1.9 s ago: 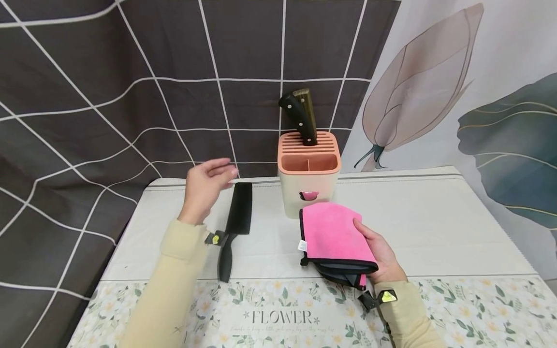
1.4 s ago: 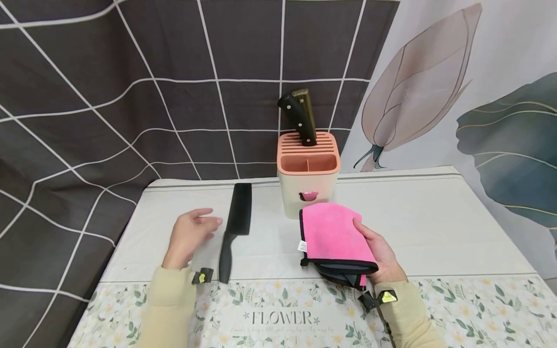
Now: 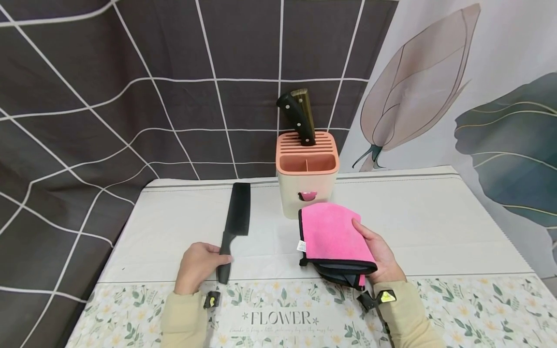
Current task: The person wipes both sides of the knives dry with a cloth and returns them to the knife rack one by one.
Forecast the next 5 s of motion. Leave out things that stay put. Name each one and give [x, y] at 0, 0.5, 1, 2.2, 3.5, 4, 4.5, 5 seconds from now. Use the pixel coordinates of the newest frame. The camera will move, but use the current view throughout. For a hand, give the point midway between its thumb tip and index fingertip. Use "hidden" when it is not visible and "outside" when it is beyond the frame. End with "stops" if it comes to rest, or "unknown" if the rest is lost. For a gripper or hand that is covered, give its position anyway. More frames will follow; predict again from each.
black cleaver knife: [234, 225] [234, 225] [232, 223] [222, 224] [254, 246] [274, 244] [287, 248] [288, 245]
pink cloth with black trim: [335, 242] [336, 242] [335, 241] [344, 234] hidden [337, 226] [309, 237] [296, 238]
left hand: [228, 258] [228, 257] [223, 252] [196, 250] [216, 253] [236, 251] [252, 250] [254, 248]
right hand: [353, 222] [352, 222] [353, 221] [365, 216] unknown

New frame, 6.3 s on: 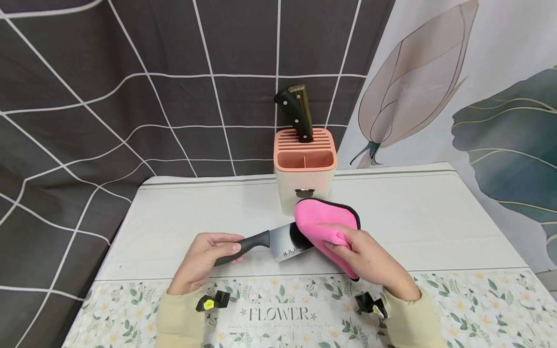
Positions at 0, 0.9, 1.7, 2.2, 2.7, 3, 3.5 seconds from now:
pink cloth with black trim: [328, 231] [348, 226] [295, 240] [288, 239] [299, 236] [312, 232] [332, 225]
right hand: [325, 240] [357, 224] [305, 245] [289, 254] [301, 248] [311, 243] [339, 236]

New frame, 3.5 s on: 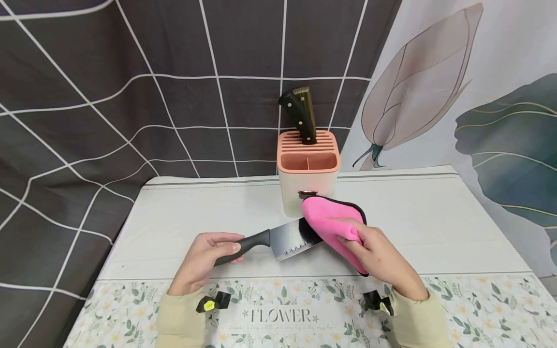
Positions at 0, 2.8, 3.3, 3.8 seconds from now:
pink cloth with black trim: [335, 227] hidden hidden [333, 242]

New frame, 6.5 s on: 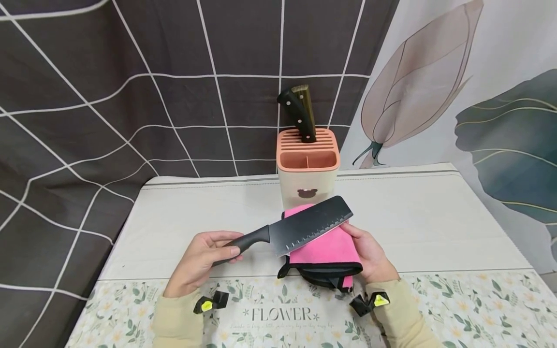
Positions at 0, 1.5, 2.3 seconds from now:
black cleaver knife: [282, 234] [211, 171] [231, 106]
pink cloth with black trim: [320, 248] hidden [405, 165]
left hand: [244, 245] [157, 152] [183, 74]

